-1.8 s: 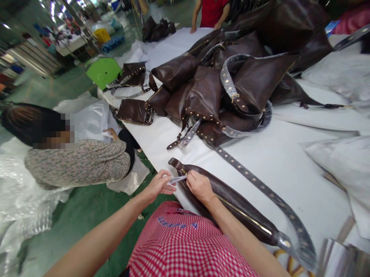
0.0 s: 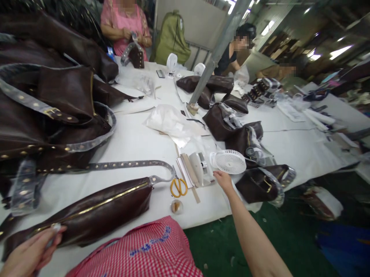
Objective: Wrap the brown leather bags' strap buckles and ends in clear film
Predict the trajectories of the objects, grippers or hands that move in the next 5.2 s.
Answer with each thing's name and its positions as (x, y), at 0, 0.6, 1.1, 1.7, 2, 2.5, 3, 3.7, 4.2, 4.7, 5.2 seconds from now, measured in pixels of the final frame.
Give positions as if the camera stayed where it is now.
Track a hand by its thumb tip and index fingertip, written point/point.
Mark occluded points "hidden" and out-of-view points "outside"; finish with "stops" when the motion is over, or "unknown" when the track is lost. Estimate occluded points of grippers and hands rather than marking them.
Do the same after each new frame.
brown leather bag with gold zipper and studded strap: hidden hidden (102, 215) (112, 214) (108, 214) (111, 212) (112, 214) (111, 215) (112, 217) (110, 218) (103, 223)
small strip of clear film: hidden hidden (59, 229) (47, 243) (50, 244) (56, 241) (47, 248) (49, 253) (46, 253) (42, 256) (40, 257)
right hand: (214, 172)/(213, 172) (207, 173)/(208, 172) (203, 197)/(211, 205) (48, 242)/(52, 245) (57, 240)/(58, 244) (59, 238)/(59, 244) (56, 242)/(57, 247) (56, 248)/(59, 241) (55, 249)/(54, 252) (54, 241)/(35, 258) (56, 235)/(43, 240)

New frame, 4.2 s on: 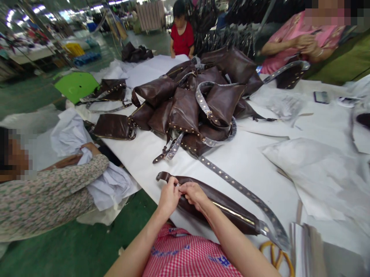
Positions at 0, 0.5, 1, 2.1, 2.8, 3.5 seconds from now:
brown leather bag with gold zipper and studded strap: (215, 206) (214, 205) (208, 204) (208, 205) (204, 207) (205, 208)
left hand: (177, 187)/(179, 185) (174, 188)/(168, 173) (174, 189)/(171, 176) (174, 190)/(165, 174) (174, 188)/(169, 175) (175, 182)/(170, 183)
right hand: (179, 188)/(180, 190) (181, 184)/(176, 185) (184, 182)/(178, 179) (185, 183)/(172, 183) (176, 178)/(175, 181) (182, 182)/(177, 182)

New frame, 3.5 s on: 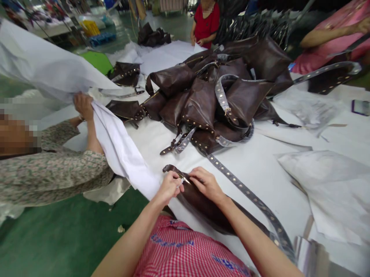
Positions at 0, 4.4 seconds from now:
brown leather bag with gold zipper and studded strap: (214, 208) (268, 202)
left hand: (184, 177)/(178, 177) (219, 188)/(220, 177)
right hand: (192, 179)/(186, 177) (338, 214)/(314, 202)

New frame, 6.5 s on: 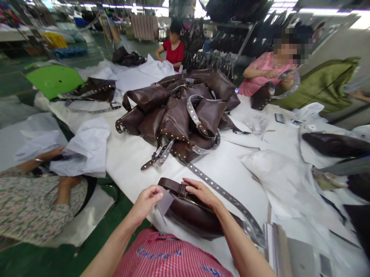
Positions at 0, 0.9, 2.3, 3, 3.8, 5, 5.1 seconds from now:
brown leather bag with gold zipper and studded strap: (195, 212) (178, 221) (183, 220) (180, 196) (223, 202) (298, 210) (310, 216)
translucent wrapping sheet: (165, 202) (166, 205) (151, 215) (200, 161) (200, 186) (199, 227) (209, 235)
left hand: (164, 195)/(163, 197) (163, 200)/(165, 200) (155, 198)/(158, 199) (226, 171)/(215, 163) (218, 183)/(212, 178) (234, 259)/(248, 267) outside
right hand: (185, 188)/(181, 180) (171, 185)/(176, 172) (157, 187)/(145, 181) (219, 162)/(219, 144) (238, 219)/(240, 205) (255, 210)/(248, 196) (254, 208)/(249, 197)

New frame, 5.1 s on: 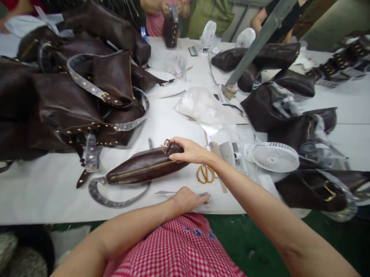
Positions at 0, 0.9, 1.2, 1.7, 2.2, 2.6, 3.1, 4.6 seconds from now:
brown leather bag with gold zipper and studded strap: (146, 166) (152, 167) (154, 171) (156, 175) (151, 175) (156, 172) (154, 173) (147, 179)
translucent wrapping sheet: (166, 194) hidden hidden hidden hidden hidden hidden (155, 200)
small roll of clear tape: (206, 199) (188, 202) (97, 211) (90, 197) (93, 195) (92, 191) (90, 188) (91, 186)
left hand: (196, 202)/(208, 197) (191, 212)/(192, 194) (104, 213)/(91, 203) (95, 203)/(80, 195) (96, 202)/(99, 192) (90, 204)/(96, 193) (95, 194)/(96, 191) (155, 188)/(155, 172)
right hand: (172, 158)/(168, 151) (180, 159)/(178, 153) (179, 168)/(180, 162) (176, 168)/(179, 160) (165, 171)/(172, 164) (171, 169)/(176, 162) (170, 169)/(174, 162) (164, 185)/(166, 172)

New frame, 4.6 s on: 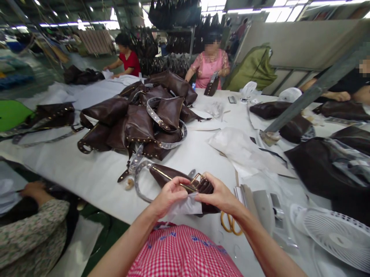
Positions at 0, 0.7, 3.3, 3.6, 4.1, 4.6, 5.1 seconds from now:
brown leather bag with gold zipper and studded strap: (182, 187) (184, 184) hidden (179, 177) (182, 180) (187, 181) (189, 177)
translucent wrapping sheet: (186, 206) (186, 200) hidden (191, 184) (194, 190) (190, 190) (193, 200)
left hand: (189, 194)/(190, 184) (191, 197)/(183, 200) (129, 186)/(131, 184) (136, 174)/(131, 180) (195, 182)/(199, 188) (193, 186)/(189, 190) (198, 194)/(192, 193)
right hand: (195, 197)/(198, 188) (206, 185)/(198, 180) unknown

